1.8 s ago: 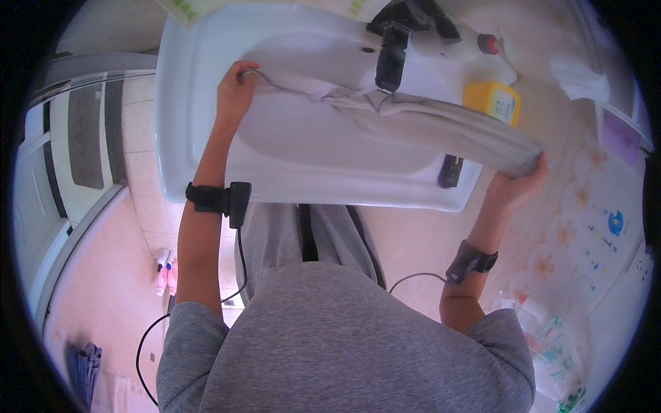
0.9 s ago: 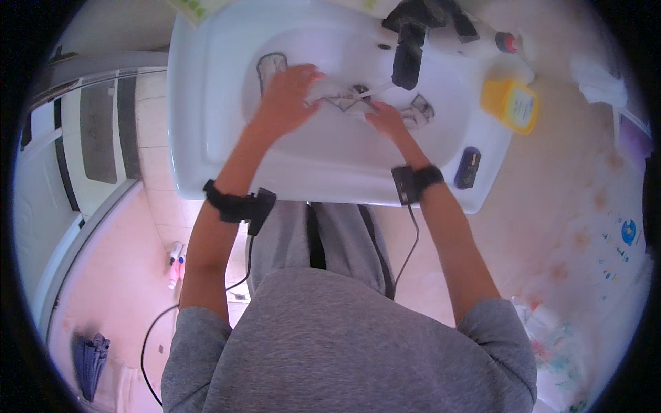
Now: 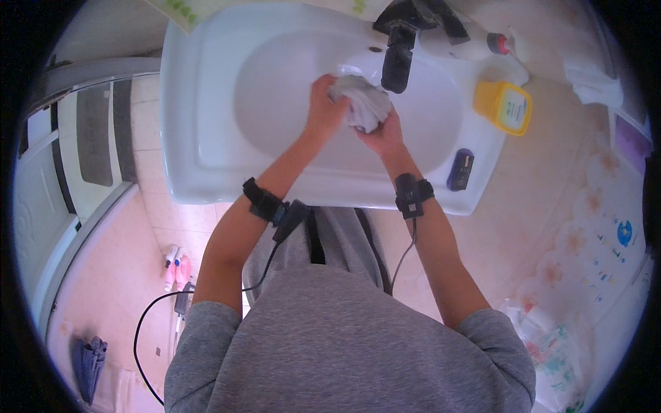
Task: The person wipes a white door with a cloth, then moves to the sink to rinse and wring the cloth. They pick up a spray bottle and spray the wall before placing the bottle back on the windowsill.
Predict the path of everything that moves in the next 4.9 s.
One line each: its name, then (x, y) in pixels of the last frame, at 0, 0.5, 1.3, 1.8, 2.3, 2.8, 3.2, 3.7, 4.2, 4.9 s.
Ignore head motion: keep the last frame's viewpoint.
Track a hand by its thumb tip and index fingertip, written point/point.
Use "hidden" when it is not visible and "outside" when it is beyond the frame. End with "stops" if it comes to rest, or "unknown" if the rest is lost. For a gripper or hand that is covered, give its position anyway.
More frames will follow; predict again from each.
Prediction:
light grey cloth: (362, 101) (362, 95) (356, 105) (343, 91) (335, 105) (364, 114) (359, 88) (364, 122) (372, 128) (357, 96)
left hand: (343, 99)/(337, 83) (357, 93)/(357, 82) (356, 85)/(368, 92) (361, 105)/(353, 94) (313, 83)/(331, 89) (366, 87)/(371, 95) (369, 82)/(358, 97) (334, 100)/(316, 85) (384, 131)/(380, 106) (388, 113)/(378, 88)
right hand: (382, 99)/(365, 90) (374, 89)/(353, 84) (370, 116)/(363, 102) (359, 109)/(378, 91) (361, 123)/(356, 117) (390, 99)/(372, 94) (381, 80)/(364, 80) (406, 95)/(394, 97) (388, 131)/(389, 122) (404, 108)/(388, 106)

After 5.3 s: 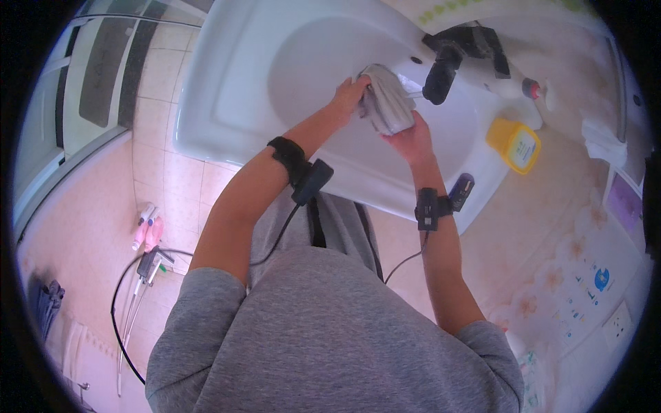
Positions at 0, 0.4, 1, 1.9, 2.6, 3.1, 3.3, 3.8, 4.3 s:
light grey cloth: (386, 99) (396, 98) (399, 102) (395, 104) (380, 137) (386, 134) (378, 133) (367, 119) (335, 70)
left hand: (373, 82)/(374, 85) (407, 114)/(395, 90) (401, 86)/(403, 91) (401, 101)/(408, 90) (393, 123)/(393, 118) (382, 147)/(376, 150) (380, 143)/(375, 144) (369, 84)/(381, 95) (330, 49)/(345, 59)
right hand: (408, 110)/(390, 99) (424, 109)/(393, 104) (417, 98)/(409, 89) (440, 111)/(417, 109) (368, 134)/(372, 132) (338, 178)/(343, 174) (336, 174)/(340, 170) (385, 134)/(392, 111) (389, 235)/(394, 224)

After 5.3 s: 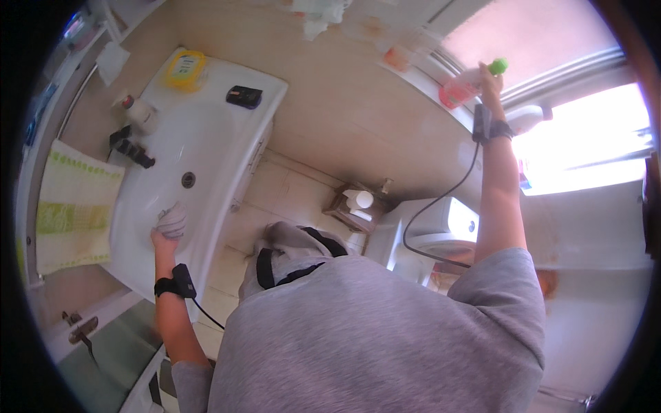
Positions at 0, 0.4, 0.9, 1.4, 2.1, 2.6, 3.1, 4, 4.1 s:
light grey cloth: (171, 222) (179, 246) (213, 347) (265, 385) (269, 390) (265, 388) (271, 389) stops
pink spray bottle with green trigger: (469, 86) (381, 94) (185, 357) outside outside outside outside outside outside
left hand: (155, 226)/(166, 213) (160, 256)/(168, 237) (213, 365)/(208, 351) (276, 397)/(265, 390) (288, 392)/(279, 390) (282, 388)/(272, 387) (288, 388)/(280, 388) (290, 384)/(281, 384) (291, 383)/(281, 383)
right hand: (479, 60)/(490, 68) (392, 59)/(374, 29) (183, 350)/(169, 359) outside outside outside outside outside outside

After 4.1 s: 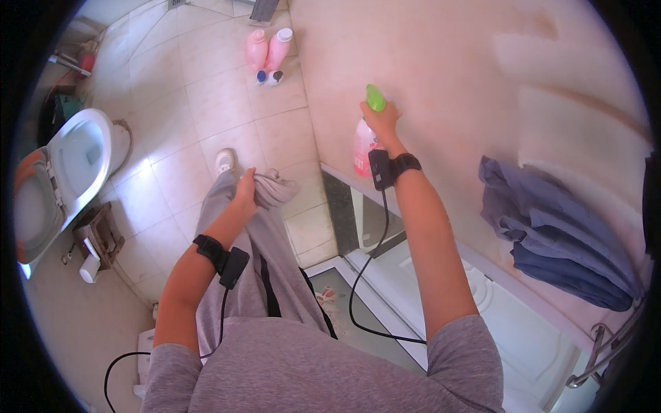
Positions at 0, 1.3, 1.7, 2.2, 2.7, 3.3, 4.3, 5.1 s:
light grey cloth: (275, 189) (268, 205) (267, 205) (270, 182) (264, 178) (275, 192) (287, 220) (285, 225)
pink spray bottle with green trigger: (369, 134) (358, 197) (349, 147) (359, 65) (356, 56) (358, 164) (362, 256) (346, 182)
left hand: (252, 168)/(266, 175) (250, 183)/(258, 191) (248, 181)/(256, 190) (250, 160)/(259, 168) (243, 154)/(252, 163) (255, 170)/(263, 178) (271, 199)/(278, 205) (270, 209)/(278, 212)
right hand: (362, 108)/(370, 101) (344, 188)/(351, 170) (341, 131)/(350, 122) (345, 45)/(356, 32) (341, 38)/(352, 22) (351, 151)/(358, 139) (355, 241)/(364, 232) (337, 165)/(348, 154)

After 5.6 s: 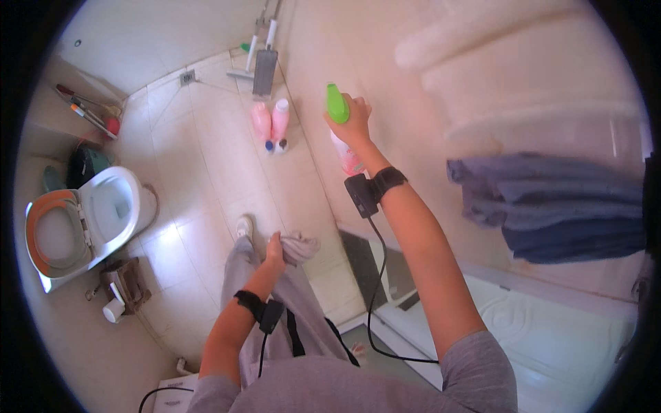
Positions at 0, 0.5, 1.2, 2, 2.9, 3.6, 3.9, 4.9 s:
light grey cloth: (299, 248) (285, 236) (286, 241) (293, 279) (271, 337) (272, 372) (272, 367) (281, 321)
pink spray bottle with green trigger: (344, 134) (340, 125) (370, 249) (363, 335) outside hidden hidden hidden
left hand: (279, 232)/(288, 237) (264, 220)/(276, 225) (268, 220)/(281, 228) (288, 256)/(300, 266) (285, 332)/(280, 340) (292, 373)/(284, 378) (289, 372)/(276, 373) (301, 331)/(286, 330)
right hand: (327, 113)/(335, 102) (324, 104)/(333, 93) (358, 233)/(365, 221) (363, 329)/(375, 317) outside outside unknown

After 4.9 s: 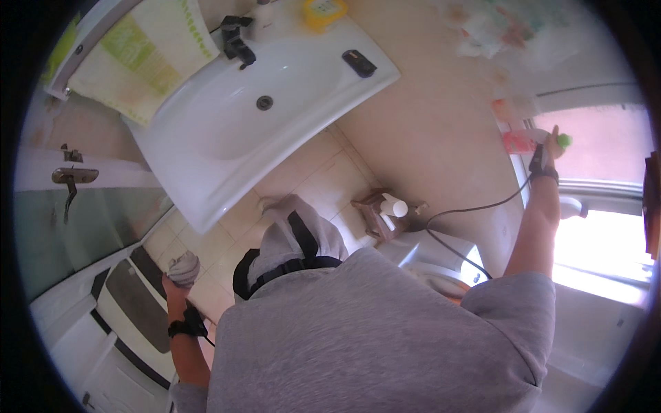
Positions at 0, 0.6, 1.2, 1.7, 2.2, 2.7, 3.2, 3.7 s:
light grey cloth: (183, 268) (182, 256) (186, 252) (233, 290) (293, 276) (287, 301) (231, 329) (221, 310)
left hand: (167, 270)/(177, 260) (164, 256)/(176, 248) (168, 254)/(180, 245) (219, 285)/(227, 277) (283, 284)/(290, 278) (273, 301)/(279, 295) (218, 329)/(213, 321) (217, 317)/(212, 313)
right hand: (554, 123)/(552, 136) (538, 123)/(554, 145) (511, 132)/(524, 147) (292, 180)/(287, 179) (265, 196)/(264, 189) (230, 242)/(235, 237) (208, 313)/(218, 291) (166, 260)/(169, 246)

